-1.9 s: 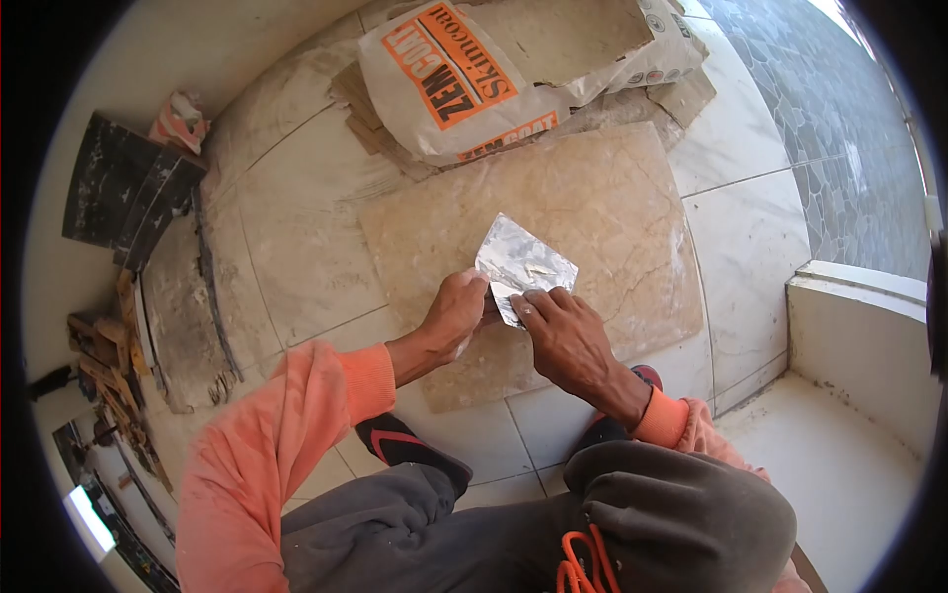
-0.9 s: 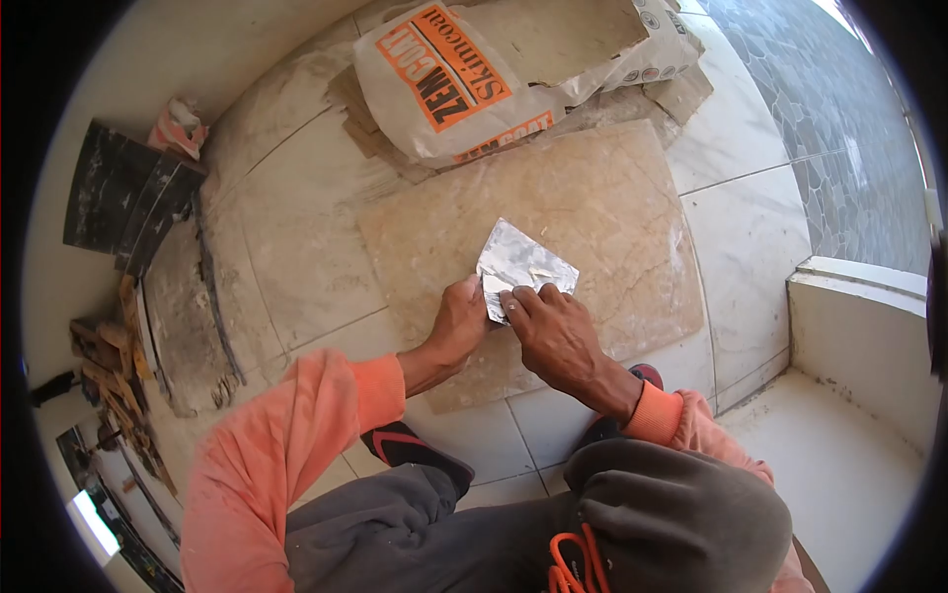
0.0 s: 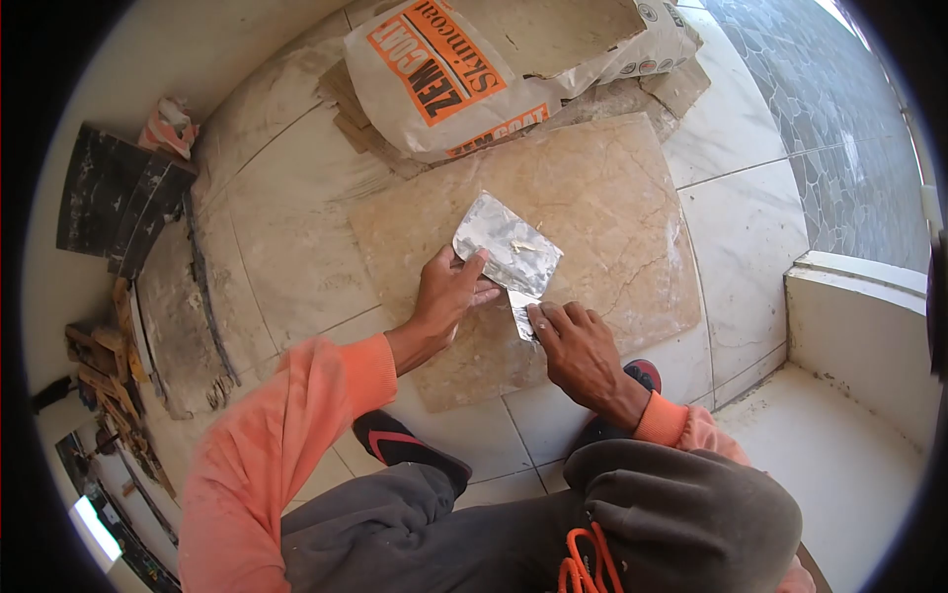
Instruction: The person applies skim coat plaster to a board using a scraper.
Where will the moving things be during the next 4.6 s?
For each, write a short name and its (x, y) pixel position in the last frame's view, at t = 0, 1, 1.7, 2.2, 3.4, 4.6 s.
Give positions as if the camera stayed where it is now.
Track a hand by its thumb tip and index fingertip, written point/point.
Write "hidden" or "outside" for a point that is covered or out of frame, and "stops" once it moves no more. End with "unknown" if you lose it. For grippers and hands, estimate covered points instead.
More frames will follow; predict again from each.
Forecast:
metal scraper with rounded corners: (507, 245) (507, 267) (504, 269) (509, 278) (519, 274) (497, 268)
rectangular plaster-coated metal scraper: (524, 314) (529, 315) (536, 287) (550, 298) (514, 308) (516, 273)
left hand: (479, 253)/(482, 250) (490, 272)/(481, 260) (511, 280)/(504, 266) (507, 285)/(501, 270) (490, 288)/(492, 296) (506, 288)/(521, 288)
right hand: (547, 339)/(537, 309) (554, 342)/(542, 312) (560, 302)/(558, 289) (570, 330)/(562, 307) (543, 338)/(534, 319) (523, 296)/(531, 276)

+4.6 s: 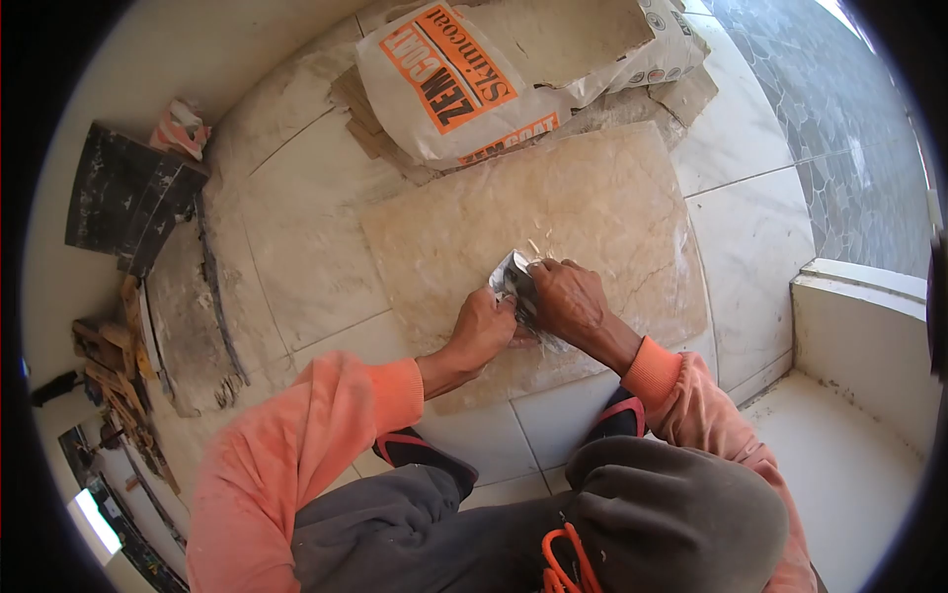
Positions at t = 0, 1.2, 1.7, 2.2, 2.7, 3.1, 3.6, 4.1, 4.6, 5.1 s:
metal scraper with rounded corners: (504, 277) (490, 287) (468, 285) (471, 291) (461, 289) (454, 288) (438, 289) (427, 297) (482, 324) (487, 373)
rectangular plaster-coated metal scraper: (523, 282) (573, 307) (510, 324) (519, 318) (492, 315) (485, 301) (460, 292) (450, 290) (564, 299) (547, 316)
left hand: (512, 297)/(527, 297) (460, 317)/(470, 294) (466, 330)/(475, 313) (468, 334)/(482, 321) (463, 342)/(468, 337) (462, 343)/(468, 338) (460, 346)/(476, 335) (457, 352)/(475, 338) (447, 332)/(465, 319) (475, 322)/(494, 328)
right hand: (529, 305)/(537, 285) (582, 305)/(590, 310) (545, 348)/(530, 328) (540, 351)/(535, 331) (514, 335)/(515, 322) (508, 321)/(506, 307) (483, 309)/(482, 292) (474, 301)/(473, 288) (571, 278)/(575, 295) (564, 354)/(541, 314)

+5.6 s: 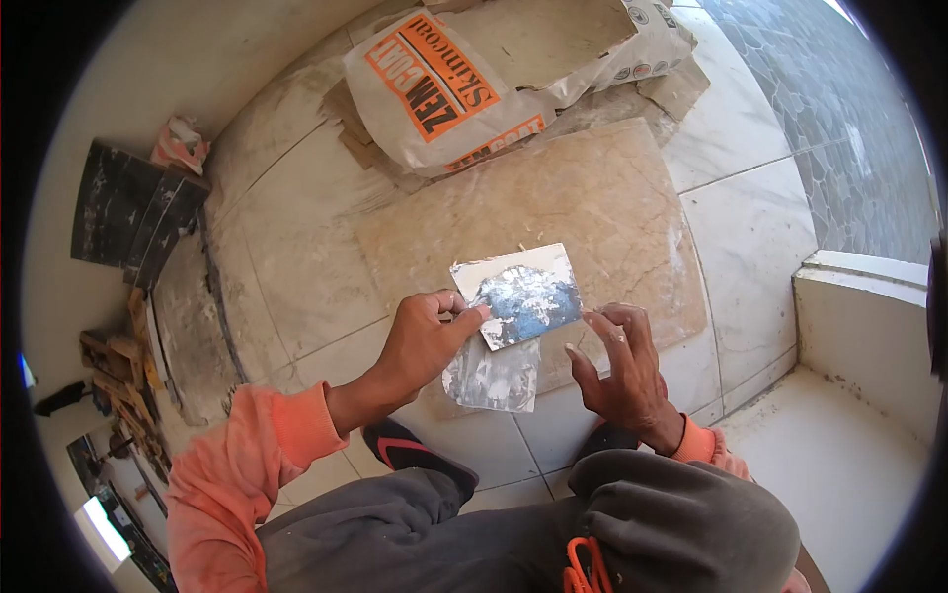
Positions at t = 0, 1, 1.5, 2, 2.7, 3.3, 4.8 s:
metal scraper with rounded corners: (492, 375) (624, 313) (591, 293) (500, 337) (501, 327) (478, 343) (465, 356)
rectangular plaster-coated metal scraper: (518, 295) (450, 297) (468, 295) (466, 297) (446, 285) stops
left hand: (485, 314)/(478, 328) (418, 283)/(426, 267) (441, 286)/(430, 279) (450, 297)/(452, 292) (445, 294)/(452, 306) (437, 305)/(445, 314) (442, 300)/(432, 325)
right hand: (575, 351)/(581, 314) (642, 314)/(635, 297) (612, 317)/(611, 276) (535, 364)/(520, 332) (535, 361)/(522, 339) (506, 389)/(503, 371) (441, 345)/(454, 338)

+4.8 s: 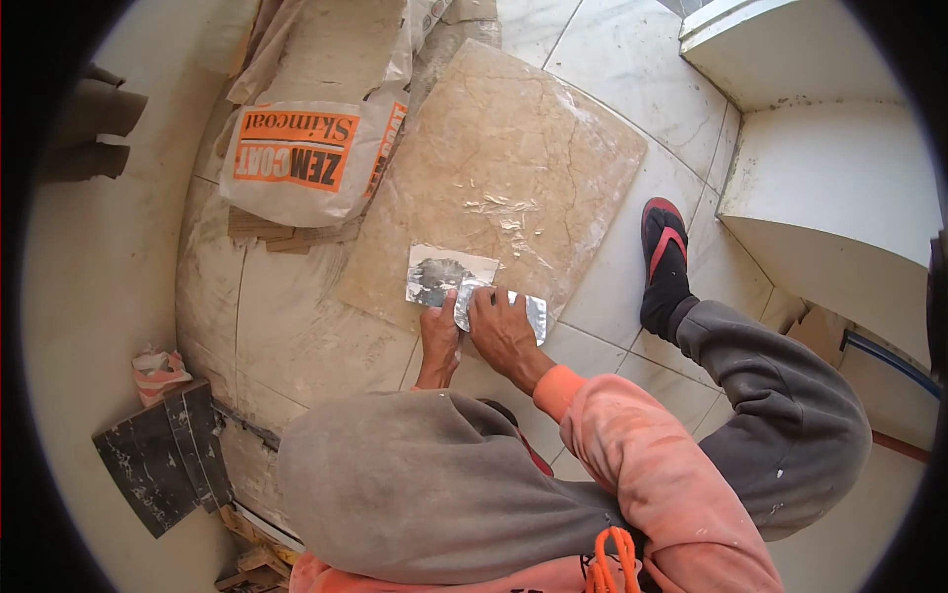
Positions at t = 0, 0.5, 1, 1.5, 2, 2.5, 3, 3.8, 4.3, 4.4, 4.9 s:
metal scraper with rounded corners: (501, 310) (499, 301) (495, 308) (481, 319) (473, 306) (466, 302) (487, 304) (492, 299) (502, 300) (496, 299) (504, 288)
left hand: (450, 288)/(459, 311) (448, 291)/(455, 308) (455, 294)/(461, 313) (457, 310)/(463, 306) (451, 306)/(461, 300) (457, 308)/(457, 293) (450, 293)/(452, 314) stops
right hand: (478, 318)/(482, 305) (475, 310)/(478, 293) (478, 318)/(475, 289) (462, 328)/(461, 311) (455, 320)/(456, 303) (452, 318)/(452, 302) (473, 316)/(472, 290) (474, 310)/(475, 290) (477, 308)/(482, 294) (473, 306)/(480, 293) (483, 299)/(485, 282)

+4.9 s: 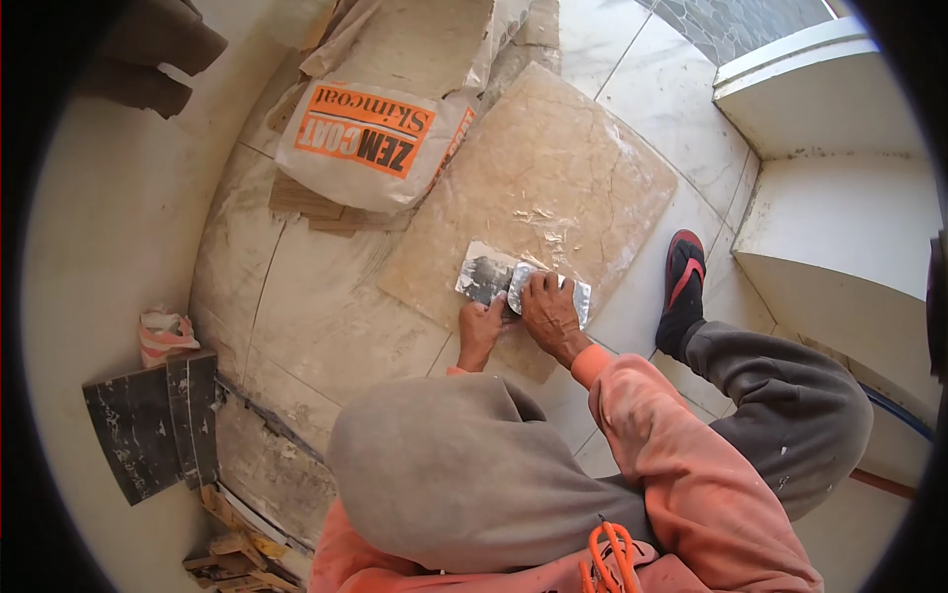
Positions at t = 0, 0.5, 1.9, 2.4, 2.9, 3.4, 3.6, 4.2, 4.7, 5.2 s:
metal scraper with rounded corners: (548, 294) (539, 328) (539, 291) (523, 288) (515, 286) (512, 302) (505, 302) (505, 300) (502, 275) (510, 282)
rectangular plaster-coated metal scraper: (492, 276) (497, 278) (487, 272) (481, 269) (476, 267) (493, 266) (493, 264) (496, 261) (481, 250) (484, 257)
left hand: (502, 295)/(500, 322) (503, 294)/(495, 326) (495, 296)/(501, 311) (495, 308)/(499, 311) (503, 311)/(505, 309) (496, 306)/(494, 304) (492, 306)/(492, 304) (491, 306)/(491, 309) (492, 304)/(494, 304) (494, 302)/(498, 301)
right hand: (527, 301)/(531, 286) (525, 335)/(527, 311) (520, 305)/(522, 280) (505, 300)/(508, 285) (500, 296)/(501, 278) (501, 313)/(493, 293) (488, 311)/(484, 295) (487, 307)/(484, 295) (482, 288)/(484, 275) (490, 291)/(491, 276)

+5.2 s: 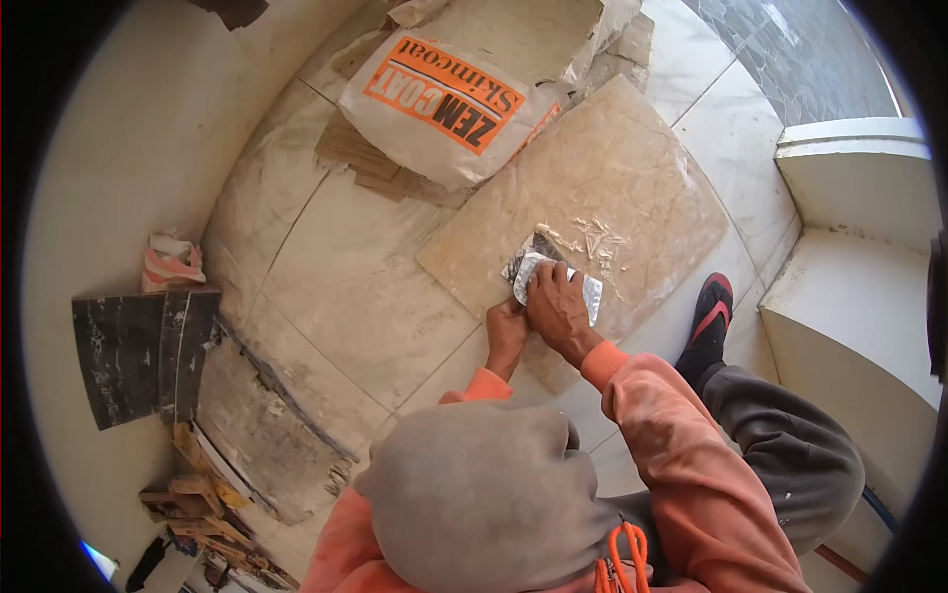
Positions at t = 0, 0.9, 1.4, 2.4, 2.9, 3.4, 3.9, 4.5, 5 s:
metal scraper with rounded corners: (557, 286) (555, 288) (555, 291) (553, 285) (561, 274) (622, 285) (585, 304) (543, 330) (560, 337)
rectangular plaster-coated metal scraper: (533, 255) (535, 251) (537, 251) (540, 246) (521, 265) (554, 278) (517, 281) (518, 264) (522, 266)
left hand: (534, 303)/(537, 302) (532, 307)/(535, 304) (528, 306)/(533, 305) (535, 307)/(536, 306) (533, 302)/(536, 304) (519, 301)/(524, 290) (511, 309)/(500, 282) (508, 277)/(518, 280) (511, 280)/(516, 297)
right hand: (536, 291)/(539, 276) (530, 293)/(534, 280) (529, 291)/(533, 277) (530, 292)/(536, 278) (541, 285)/(548, 267) (622, 275)/(627, 281) (585, 303)/(581, 300) (544, 344)/(543, 319) (543, 345)/(545, 319)

